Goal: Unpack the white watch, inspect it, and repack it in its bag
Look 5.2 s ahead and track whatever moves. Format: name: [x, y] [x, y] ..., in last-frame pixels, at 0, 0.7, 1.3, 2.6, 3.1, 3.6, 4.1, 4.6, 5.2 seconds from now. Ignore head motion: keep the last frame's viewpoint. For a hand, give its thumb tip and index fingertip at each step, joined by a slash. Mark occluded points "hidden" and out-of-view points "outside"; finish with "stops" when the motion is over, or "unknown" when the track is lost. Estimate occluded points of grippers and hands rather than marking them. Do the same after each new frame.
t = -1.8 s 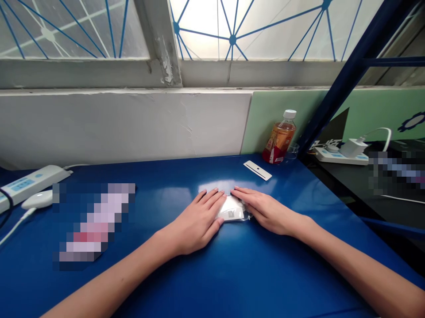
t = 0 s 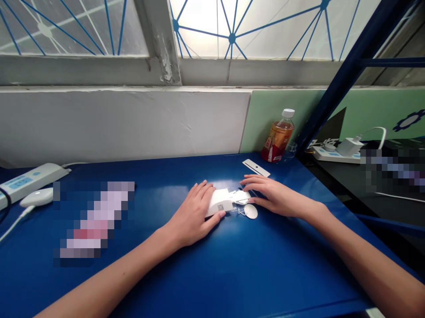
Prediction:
white wristwatch: [240, 195] [247, 191] [255, 187] [229, 174] [226, 182] [227, 185] [227, 184] stops
clear plastic bag with white card and round tag: [221, 202] [222, 204] [226, 211] stops
left hand: [223, 213]/[219, 189] [225, 216]/[221, 193] [227, 226]/[227, 199] [229, 210]/[235, 198] [235, 186]/[246, 196] [234, 190]/[245, 202] [233, 186]/[247, 206] [233, 187]/[247, 205] [234, 192]/[248, 205]
right hand: [250, 200]/[242, 195] [252, 194]/[245, 191] [242, 198]/[253, 189] [219, 155]/[207, 157] [226, 150]/[205, 160] [228, 160]/[207, 166] stops

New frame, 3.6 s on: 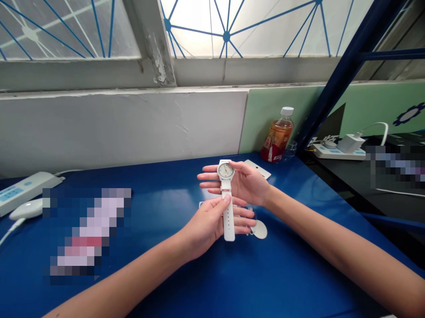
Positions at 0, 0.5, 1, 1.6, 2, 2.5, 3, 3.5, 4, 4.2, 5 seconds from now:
white wristwatch: [226, 189] [227, 188] [228, 186] [229, 186] [229, 186] [228, 186] [228, 186] [232, 180] [230, 184] stops
left hand: [234, 194]/[246, 206] [233, 190]/[248, 211] [233, 190]/[249, 210] [234, 196]/[250, 209] [234, 195]/[249, 208] [233, 195]/[247, 206] [232, 196]/[246, 206] [237, 195]/[244, 196] [240, 197]/[250, 206] [242, 198]/[249, 204] [241, 203]/[254, 209]
right hand: [226, 162]/[205, 170] [226, 161]/[207, 169] [227, 159]/[208, 169] [227, 160]/[207, 170] [227, 161]/[207, 172] [227, 160]/[206, 172] [231, 161]/[208, 170] [232, 154]/[224, 161] [224, 171]/[209, 163] [224, 170]/[210, 163] [232, 151]/[208, 166]

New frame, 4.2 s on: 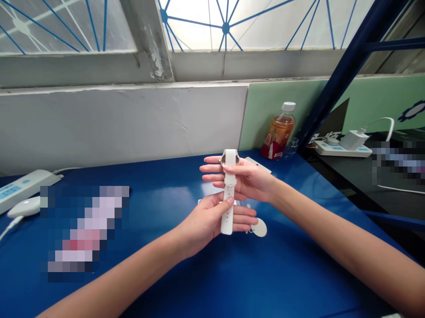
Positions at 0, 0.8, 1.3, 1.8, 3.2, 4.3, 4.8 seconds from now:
white wristwatch: [230, 183] [231, 184] [229, 185] [230, 184] [232, 171] [228, 184] [227, 184]
left hand: [241, 196]/[248, 202] [240, 200]/[253, 206] [239, 200]/[253, 206] [237, 199]/[250, 206] [219, 177]/[233, 178] [239, 194]/[245, 203] [235, 194]/[243, 202]
right hand: [222, 167]/[208, 160] [231, 147]/[206, 163] [233, 148]/[206, 167] [237, 145]/[207, 166] [236, 148]/[225, 157] [233, 144]/[207, 164] [240, 139]/[208, 165]

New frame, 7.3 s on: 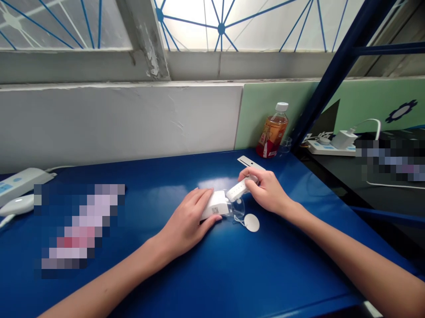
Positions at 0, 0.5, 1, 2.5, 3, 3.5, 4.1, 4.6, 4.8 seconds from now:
white wristwatch: [239, 188] [231, 193] [225, 194] hidden hidden hidden hidden hidden hidden
clear plastic bag with white card and round tag: [217, 205] [211, 199] [210, 199] [209, 201] [209, 201] [208, 202] [209, 201] [208, 201] [205, 201]
left hand: [219, 215]/[218, 193] [215, 208]/[212, 189] [214, 208]/[214, 190] [216, 214]/[213, 189] [215, 213]/[213, 189] [216, 214]/[214, 190] [214, 213]/[214, 191] [215, 212]/[216, 191] [200, 194]/[199, 185]
right hand: [247, 183]/[242, 185] [234, 193]/[230, 188] [236, 199]/[227, 200] [235, 203]/[221, 184] [228, 204]/[218, 193] [226, 206]/[213, 197] [228, 210]/[215, 200] [225, 211]/[213, 203] [226, 212]/[215, 200]

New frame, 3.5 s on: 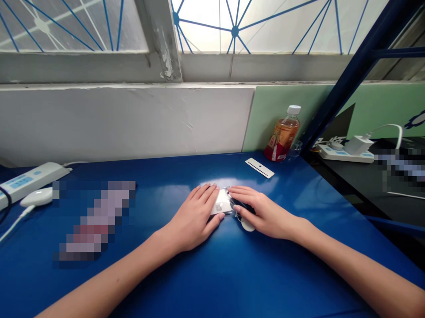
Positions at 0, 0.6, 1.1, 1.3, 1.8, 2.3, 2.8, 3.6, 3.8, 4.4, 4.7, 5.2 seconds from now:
white wristwatch: hidden hidden hidden hidden hidden hidden hidden [237, 201] [235, 205] [225, 201] stops
clear plastic bag with white card and round tag: [218, 202] [218, 202] [217, 201] [214, 201] [211, 200] [215, 200] [215, 200] [235, 208] [235, 212] [226, 205] stops
left hand: [224, 215]/[222, 191] [223, 214]/[222, 192] [224, 213]/[224, 192] [209, 194]/[208, 185] [176, 178]/[165, 178] [219, 221]/[220, 191] [217, 211]/[221, 190] [214, 217]/[218, 178] [227, 239]/[228, 184] [220, 229]/[217, 185] [221, 230]/[213, 183] [220, 230]/[212, 184]
right hand: [235, 208]/[222, 198] [237, 212]/[224, 201] [234, 213]/[221, 204] [235, 213]/[223, 201] [236, 213]/[222, 202] [233, 212]/[225, 197] [241, 204]/[226, 195] [242, 183]/[237, 185] [238, 186]/[233, 187] [239, 226]/[229, 183] stops

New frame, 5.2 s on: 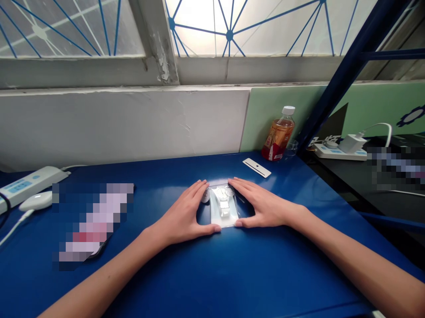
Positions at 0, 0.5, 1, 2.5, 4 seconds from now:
left hand: [218, 230]/[210, 184] [218, 230]/[213, 187] [219, 230]/[212, 186] [213, 219]/[208, 188] [213, 217]/[215, 191]
right hand: [238, 229]/[228, 183] [238, 228]/[228, 182] [238, 227]/[228, 182] [238, 212]/[230, 182] [241, 218]/[228, 189]

